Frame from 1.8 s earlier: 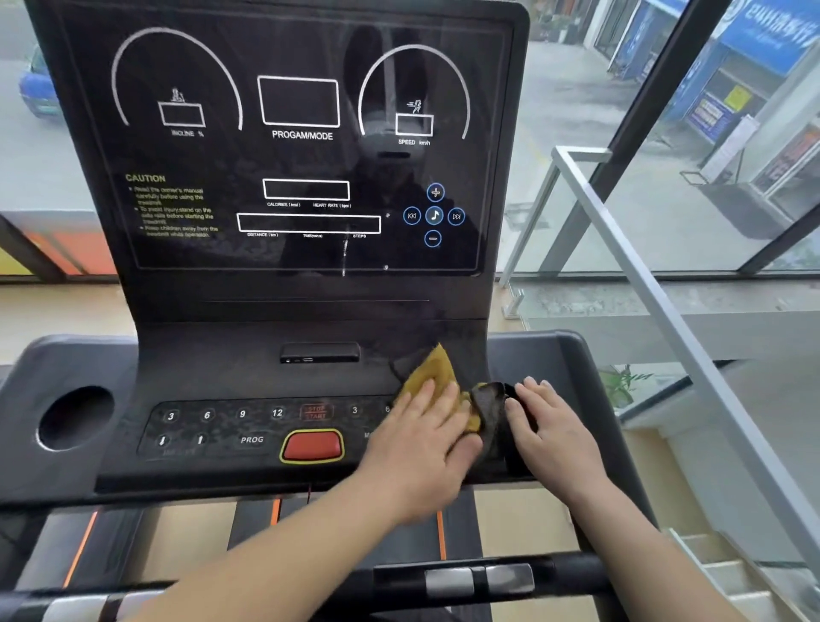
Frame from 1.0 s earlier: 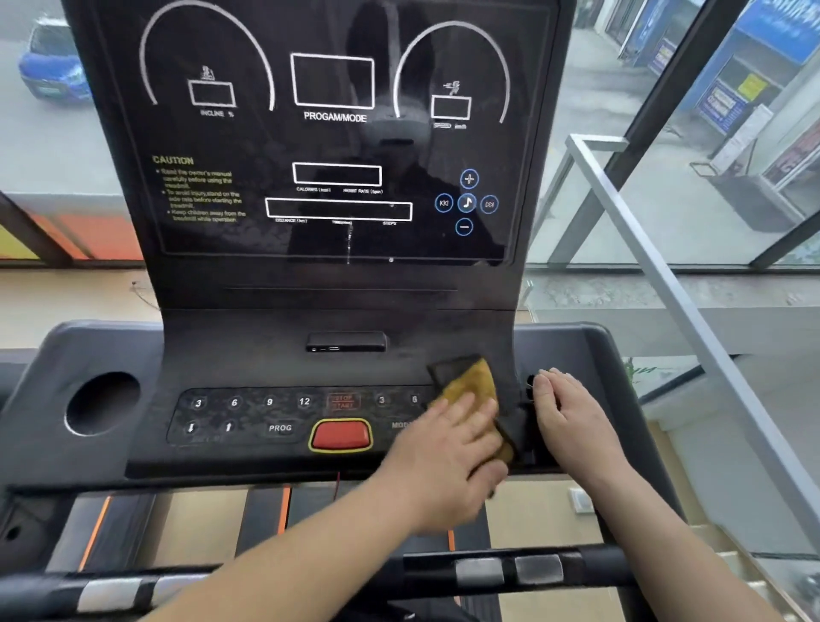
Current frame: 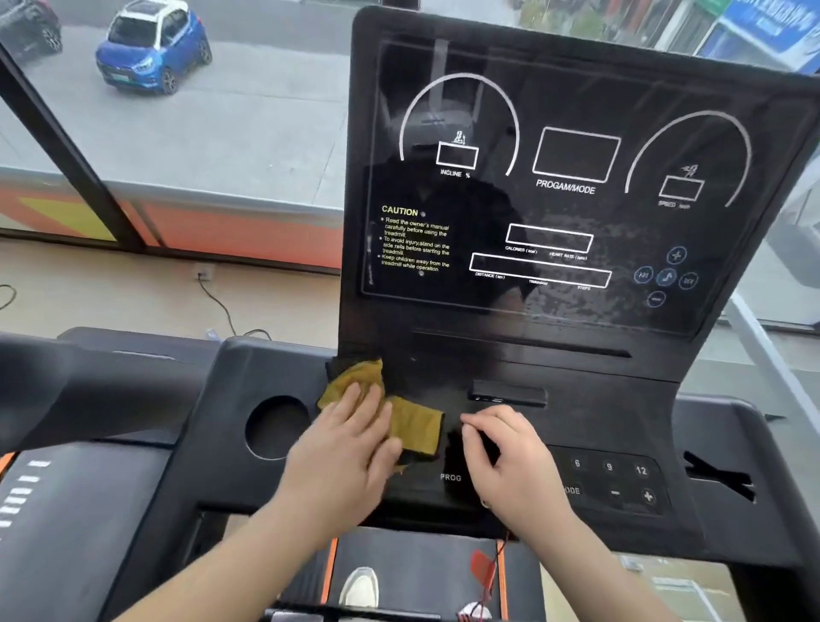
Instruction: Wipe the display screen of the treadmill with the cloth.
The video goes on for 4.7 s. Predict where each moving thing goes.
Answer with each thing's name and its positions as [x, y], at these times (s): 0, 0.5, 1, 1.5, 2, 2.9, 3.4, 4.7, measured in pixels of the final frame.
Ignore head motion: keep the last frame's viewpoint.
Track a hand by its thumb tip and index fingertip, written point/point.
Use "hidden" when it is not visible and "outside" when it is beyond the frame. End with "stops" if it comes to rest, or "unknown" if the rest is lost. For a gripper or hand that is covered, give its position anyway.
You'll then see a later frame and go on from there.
yellow and dark gray cloth: [384, 410] [405, 388] [500, 216] [434, 95] [454, 100] [765, 145] [659, 312] [398, 387]
left hand: [392, 436]/[394, 405] [398, 397]/[409, 376] [487, 190]/[491, 189] [371, 80]/[366, 51] [458, 150]/[470, 75] [746, 200]/[789, 140] [645, 328]/[685, 303] [439, 436]/[424, 386]
right hand: [469, 429]/[462, 425] [497, 398]/[485, 396] [483, 234]/[482, 229] [458, 98]/[487, 137] [506, 53]/[527, 31] outside [754, 270]/[771, 241] [509, 431]/[497, 427]

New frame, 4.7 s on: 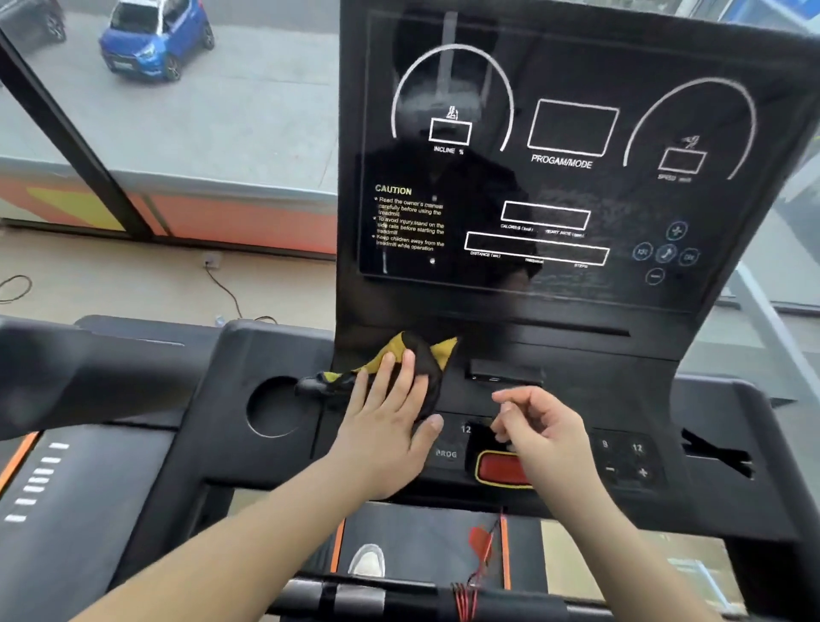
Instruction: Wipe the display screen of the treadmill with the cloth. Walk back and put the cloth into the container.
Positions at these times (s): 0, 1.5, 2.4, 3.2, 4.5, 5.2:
yellow and dark gray cloth: [397, 365] [427, 427] outside hidden hidden hidden
left hand: [438, 413]/[423, 365] [447, 458]/[449, 420] outside unknown
right hand: [506, 407]/[494, 403] [592, 475]/[578, 471] outside unknown

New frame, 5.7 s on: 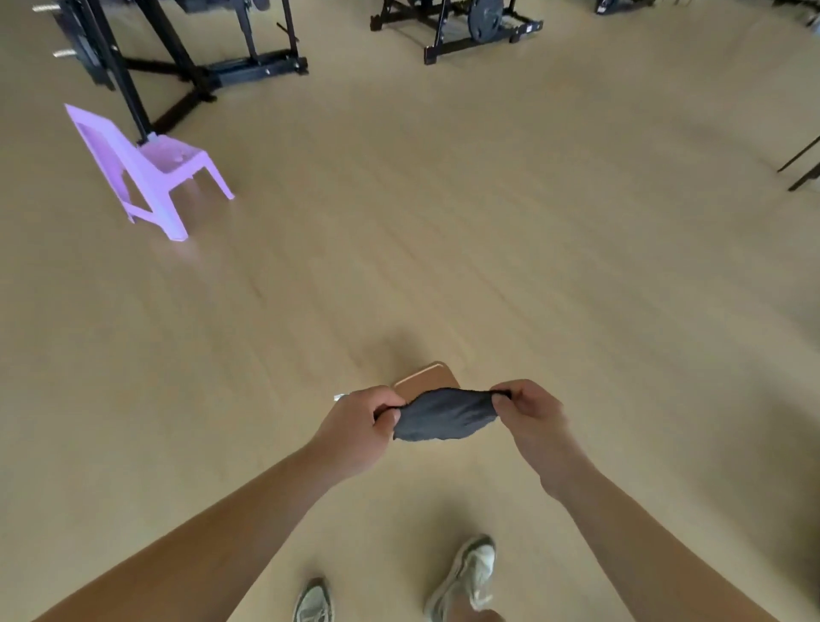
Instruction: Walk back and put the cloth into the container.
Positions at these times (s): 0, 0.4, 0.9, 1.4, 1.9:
yellow and dark gray cloth: [445, 413] [458, 356] [433, 381] [432, 392] [431, 398]
left hand: [392, 413]/[408, 414] [427, 362]/[436, 361] [407, 367]/[413, 368] [409, 383]/[415, 384] [413, 394]/[414, 389]
right hand: [501, 403]/[491, 398] [487, 344]/[483, 343] [444, 353]/[441, 354] [451, 375]/[443, 378] [441, 381]/[442, 376]

